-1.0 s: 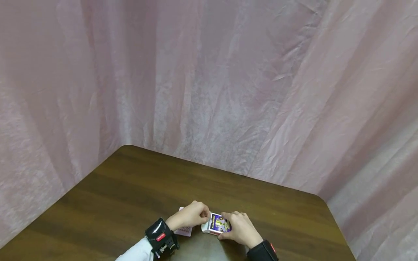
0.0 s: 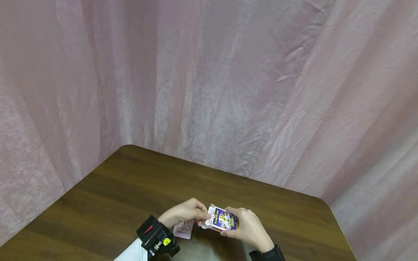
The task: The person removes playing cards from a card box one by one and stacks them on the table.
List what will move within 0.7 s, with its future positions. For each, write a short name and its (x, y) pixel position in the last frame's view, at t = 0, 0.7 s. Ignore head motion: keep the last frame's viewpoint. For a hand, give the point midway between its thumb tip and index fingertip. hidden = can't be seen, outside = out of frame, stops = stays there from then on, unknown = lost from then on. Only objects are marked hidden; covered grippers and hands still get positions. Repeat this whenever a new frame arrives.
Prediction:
pink-backed playing card: (211, 215) (190, 204)
left hand: (206, 218) (184, 195)

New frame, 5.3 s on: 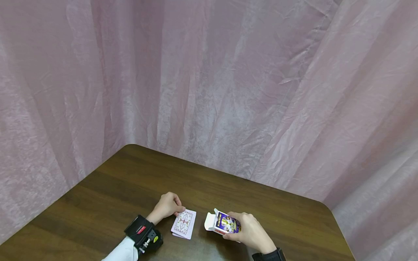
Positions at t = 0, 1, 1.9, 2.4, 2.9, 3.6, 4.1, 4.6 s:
pink-backed playing card: hidden hidden hidden (207, 221) (200, 215) (185, 210) (184, 220) (184, 223)
left hand: (181, 208) (195, 210) (206, 224) (201, 220) (190, 210) (179, 200) (181, 207) (180, 210)

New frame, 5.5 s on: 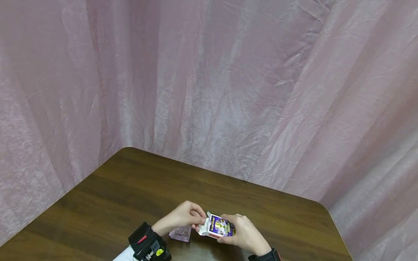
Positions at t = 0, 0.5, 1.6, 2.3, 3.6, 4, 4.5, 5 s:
pink-backed playing card: hidden hidden (199, 216) (187, 207) (181, 225) (181, 230) stops
left hand: (203, 220) (205, 225) (191, 212) (181, 198) (178, 212) (190, 210) (206, 222) (204, 225)

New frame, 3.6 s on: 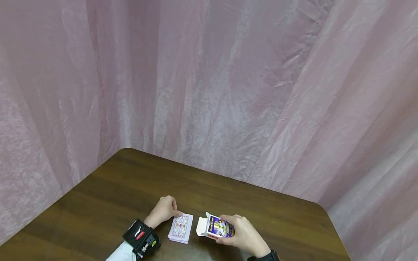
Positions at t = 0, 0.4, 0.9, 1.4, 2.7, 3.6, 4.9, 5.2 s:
pink-backed playing card: hidden hidden hidden hidden (194, 207) (181, 220) (181, 231) (181, 231)
left hand: (177, 213) (189, 211) (205, 223) (203, 226) (184, 201) (177, 208) (199, 216) (203, 223)

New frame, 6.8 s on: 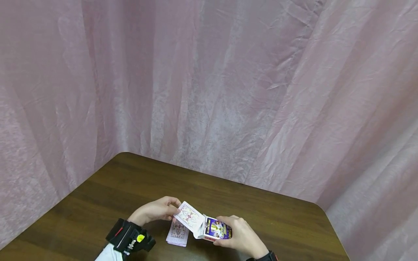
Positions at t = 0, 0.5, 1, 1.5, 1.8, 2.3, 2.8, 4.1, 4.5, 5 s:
pink-backed playing card: (189, 217) (184, 215) (174, 223) (178, 226) (178, 227) (177, 234) (177, 234) (177, 234) (177, 234) hidden
pink-backed playing card: hidden hidden hidden hidden hidden hidden hidden (190, 218) (185, 216) (178, 224)
left hand: (180, 212) (174, 210) (174, 210) (173, 215) (173, 213) (198, 226) (198, 230) (181, 213) (176, 209) (175, 212)

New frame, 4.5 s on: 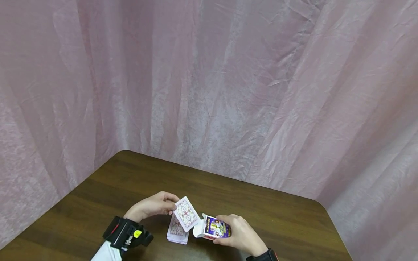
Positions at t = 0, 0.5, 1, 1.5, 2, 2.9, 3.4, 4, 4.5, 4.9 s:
pink-backed playing card: (186, 214) (179, 222) (179, 224) (179, 231) (179, 231) (179, 231) (179, 231) (179, 231) hidden hidden
pink-backed playing card: hidden hidden hidden hidden hidden (195, 220) (192, 216) (183, 213) (179, 220) (179, 223)
left hand: (177, 207) (175, 210) (174, 212) (195, 216) (200, 227) (191, 217) (183, 211) (175, 200) (174, 206) (173, 210)

